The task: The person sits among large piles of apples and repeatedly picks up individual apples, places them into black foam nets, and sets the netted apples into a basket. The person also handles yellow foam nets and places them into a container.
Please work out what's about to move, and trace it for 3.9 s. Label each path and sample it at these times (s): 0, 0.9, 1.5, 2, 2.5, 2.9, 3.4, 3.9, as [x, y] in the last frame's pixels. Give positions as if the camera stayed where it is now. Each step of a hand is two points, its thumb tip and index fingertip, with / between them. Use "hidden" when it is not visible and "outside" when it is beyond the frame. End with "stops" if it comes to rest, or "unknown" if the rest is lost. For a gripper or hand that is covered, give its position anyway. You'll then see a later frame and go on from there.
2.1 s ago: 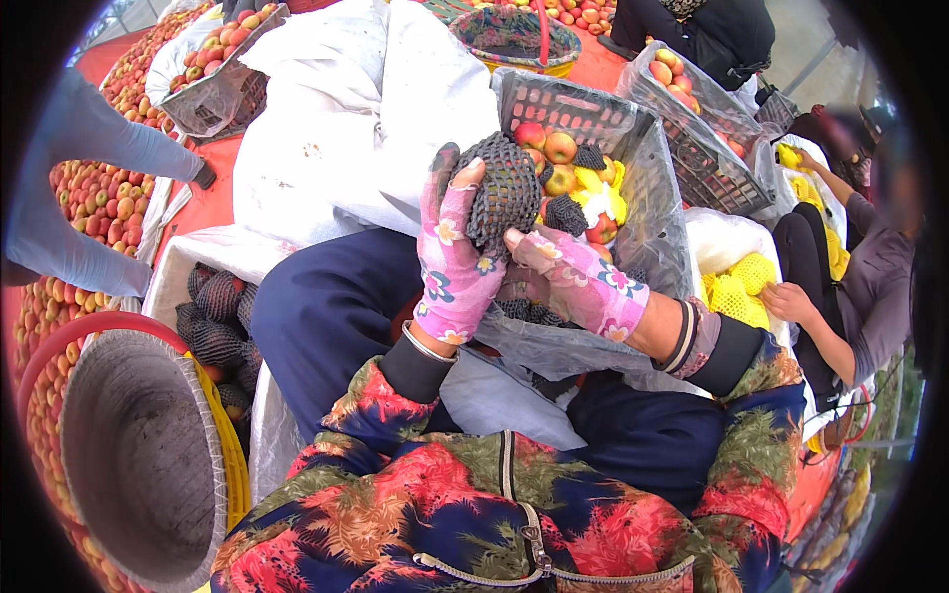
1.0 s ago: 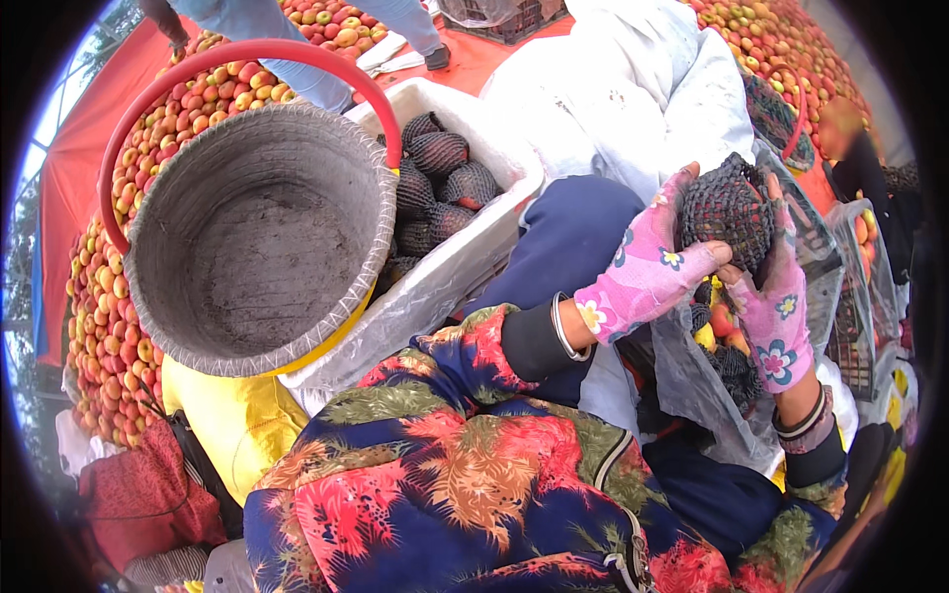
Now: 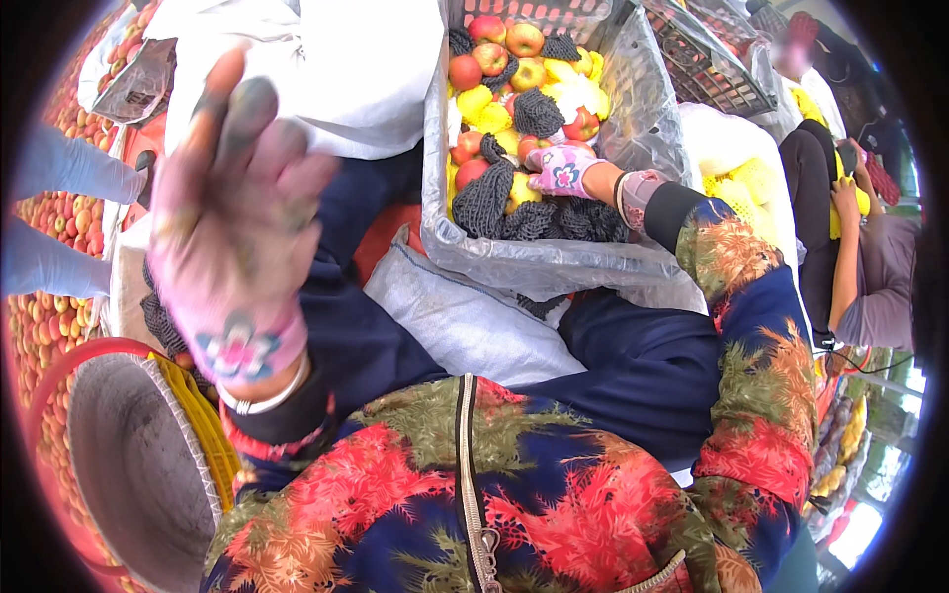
black foam net: hidden [498, 117] [461, 105] [500, 142] [467, 82] [362, 79] [372, 71] [451, 94]
yellow-red apple: hidden [516, 194] [516, 194] [516, 194] [516, 194] [516, 194] [510, 198] [503, 142]
left hand: [182, 148]/[251, 49] [445, 98]/[447, 69] [423, 98]/[413, 62] [467, 116]/[480, 64] [444, 93]/[483, 110] [332, 96]/[348, 76] [378, 94]/[389, 116] [533, 176]/[501, 76]
right hand: [536, 180]/[537, 169] [530, 97]/[519, 96] [543, 42]/[546, 18] [499, 129]/[482, 107] [484, 133]/[473, 96] [527, 128]/[526, 112] [505, 198]/[511, 175] [513, 107]/[507, 79]

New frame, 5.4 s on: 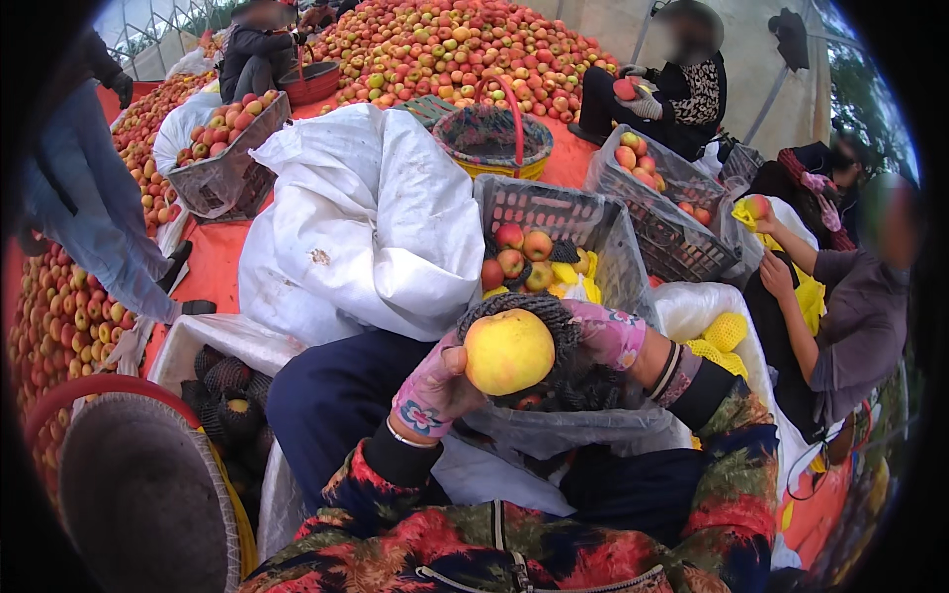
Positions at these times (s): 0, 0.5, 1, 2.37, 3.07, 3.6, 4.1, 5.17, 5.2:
yellow basket with red handle: [154, 497] [154, 497] [154, 497] [154, 497] [184, 533] [177, 529] [166, 516] stops
black foam net: [526, 311] [482, 296] [477, 299] [250, 447] hidden hidden hidden hidden hidden
yellow-red apple: [509, 351] [477, 311] [476, 309] [251, 449] hidden hidden hidden hidden hidden
left hand: [455, 349]/[508, 315] [489, 328]/[452, 271] [492, 326]/[456, 279] [242, 455]/[224, 422] [209, 449]/[160, 429] [192, 474]/[156, 455] [363, 351]/[366, 317] [530, 320]/[526, 299] [529, 321]/[526, 300]
right hand: [546, 326]/[513, 320] [516, 363]/[512, 344] [499, 292]/[483, 279] [538, 352]/[527, 326] [580, 314]/[575, 312] [560, 339]/[560, 334] [572, 331]/[571, 325] [553, 325]/[553, 318] [553, 325]/[554, 316]

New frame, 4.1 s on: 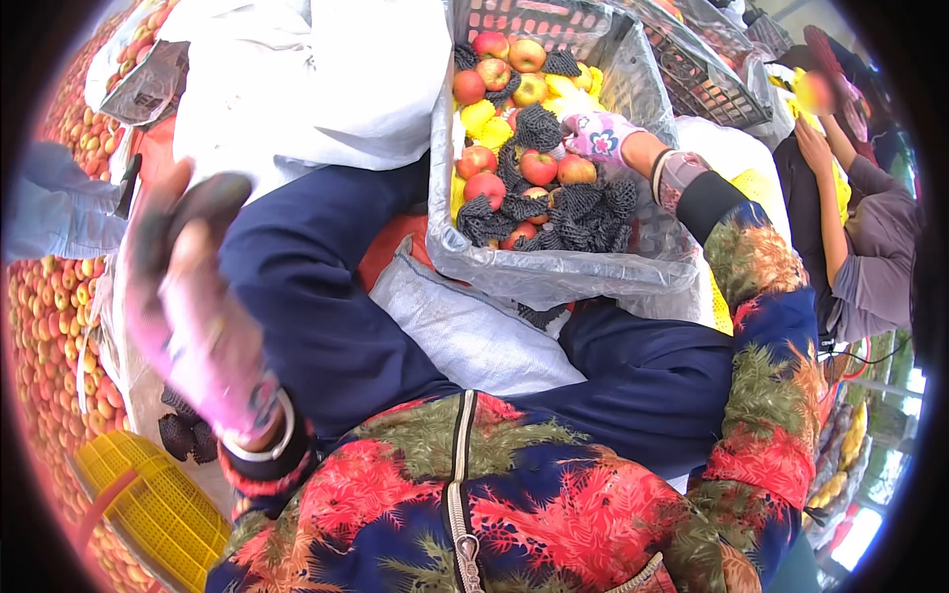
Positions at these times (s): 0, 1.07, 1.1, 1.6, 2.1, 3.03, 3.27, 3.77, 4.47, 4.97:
black foam net: [538, 127] [521, 121] [520, 124] [538, 137] [507, 141] [529, 125] [477, 92] [401, 77] [415, 88] [483, 91]
red apple: [485, 190] [485, 190] [485, 190] [485, 190] [485, 190] [485, 190] [485, 190] [485, 190] [498, 163] [545, 114]
left hand: [179, 236]/[179, 171] [513, 119]/[504, 91] [510, 121]/[503, 92] [512, 118]/[502, 99] [480, 135]/[480, 85] [522, 142]/[531, 151] [446, 88]/[466, 73] [336, 58]/[389, 31] [376, 72]/[413, 55] [550, 144]/[526, 83]
right hand: [573, 147]/[571, 139] [552, 130]/[550, 121] [551, 130]/[550, 119] [556, 134]/[541, 125] [565, 91]/[566, 77] [551, 142]/[547, 106] [527, 133]/[526, 104] [494, 174]/[491, 156] [498, 148]/[506, 139] [567, 134]/[566, 70]

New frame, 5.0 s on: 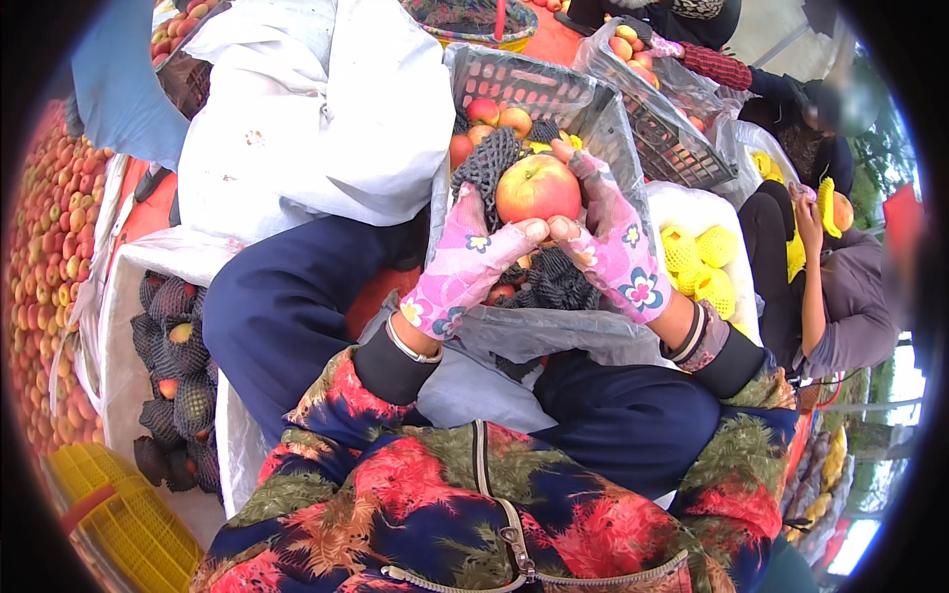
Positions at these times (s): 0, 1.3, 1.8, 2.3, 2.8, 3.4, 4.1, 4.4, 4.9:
black foam net: [486, 169] [499, 179] [454, 228] [195, 457] hidden hidden hidden hidden hidden
red apple: [538, 194] [497, 183] [447, 233] [197, 455] hidden hidden hidden hidden hidden
black foam net: hidden hidden hidden hidden hidden [538, 183] [540, 194] [528, 207] [516, 193]
left hand: [541, 221]/[522, 162] [499, 215]/[466, 138] [432, 245]/[390, 168] [200, 462]/[170, 445] [301, 312]/[292, 253] [482, 189]/[479, 171] [518, 231]/[540, 199] [513, 208]/[521, 193] [500, 208]/[493, 167]
right hand: [556, 213]/[558, 152] [564, 160]/[541, 154] [560, 213]/[534, 135] [565, 226]/[543, 198] [572, 198]/[564, 178] [553, 179]/[547, 172] [563, 153]/[563, 148] [547, 178]/[548, 171] [514, 196]/[506, 183]

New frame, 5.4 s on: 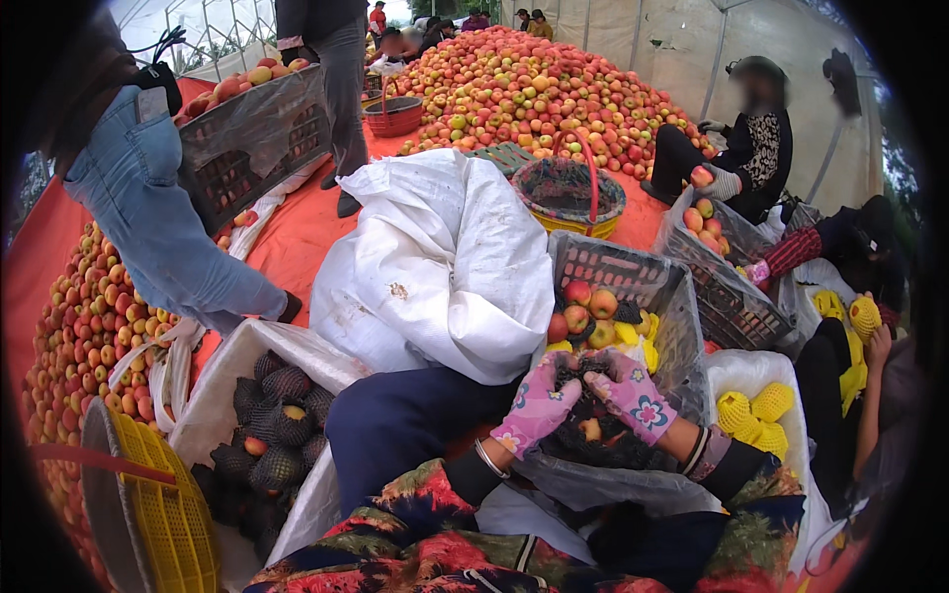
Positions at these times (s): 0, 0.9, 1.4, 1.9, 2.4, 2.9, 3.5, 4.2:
black foam net: [584, 369] [574, 359] [549, 334] [531, 321] [573, 344] [580, 373] [609, 348] [586, 349]
red-orange apple: [563, 401] [563, 401] [563, 401] [548, 391] [608, 362] [606, 393] [594, 379] [583, 363]
left hand: [580, 379]/[575, 361] [571, 375]/[580, 375] [508, 323]/[538, 314] [492, 321]/[502, 324] [578, 359]/[574, 340] [581, 378]/[605, 365] [557, 384]/[586, 349] [583, 392]/[578, 348]
right hand: [591, 375]/[593, 363] [588, 391]/[594, 378] [620, 363]/[621, 360] [549, 405]/[547, 383] [598, 396]/[619, 334] [604, 419]/[605, 363] [631, 366]/[602, 354] [608, 350]/[597, 343]

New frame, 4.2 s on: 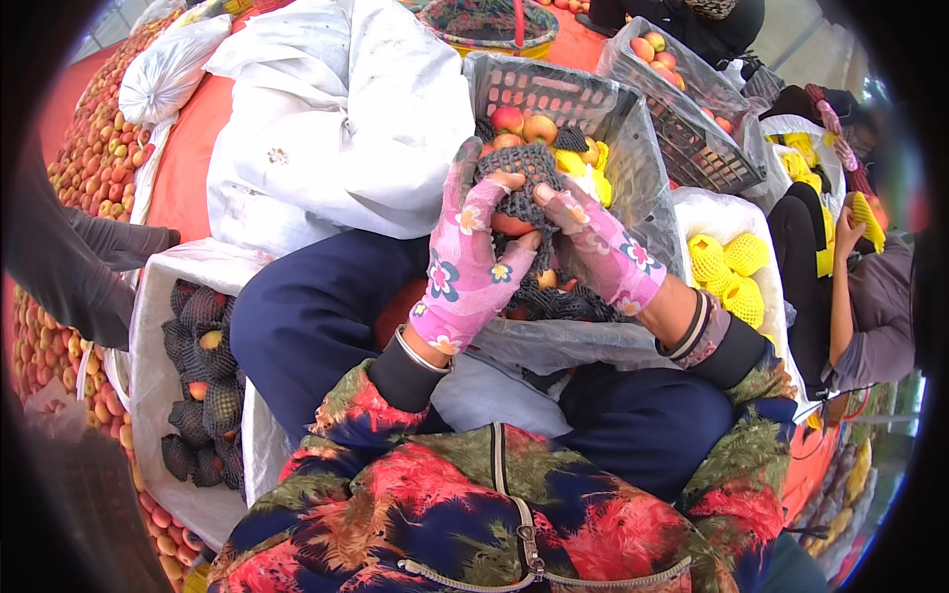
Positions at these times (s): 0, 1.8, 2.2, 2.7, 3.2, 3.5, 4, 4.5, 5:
black foam net: hidden [525, 277] [583, 182] [577, 196] [536, 194] [542, 214] [557, 192] [559, 205] [547, 202]
left hand: [524, 236]/[509, 179] [455, 165]/[453, 152] [501, 173]/[502, 156] [546, 189]/[554, 159] [520, 171]/[515, 168] [530, 172]/[538, 171] [566, 206]/[541, 171] [559, 221]/[551, 190] [537, 194]/[540, 186]
right hand: [552, 179]/[534, 172] [525, 282]/[525, 269] [586, 169]/[583, 160] [590, 186]/[586, 165] [560, 209]/[570, 177] [543, 223]/[531, 207] [567, 199]/[568, 204] [566, 220]/[564, 218] [563, 212]/[555, 219]

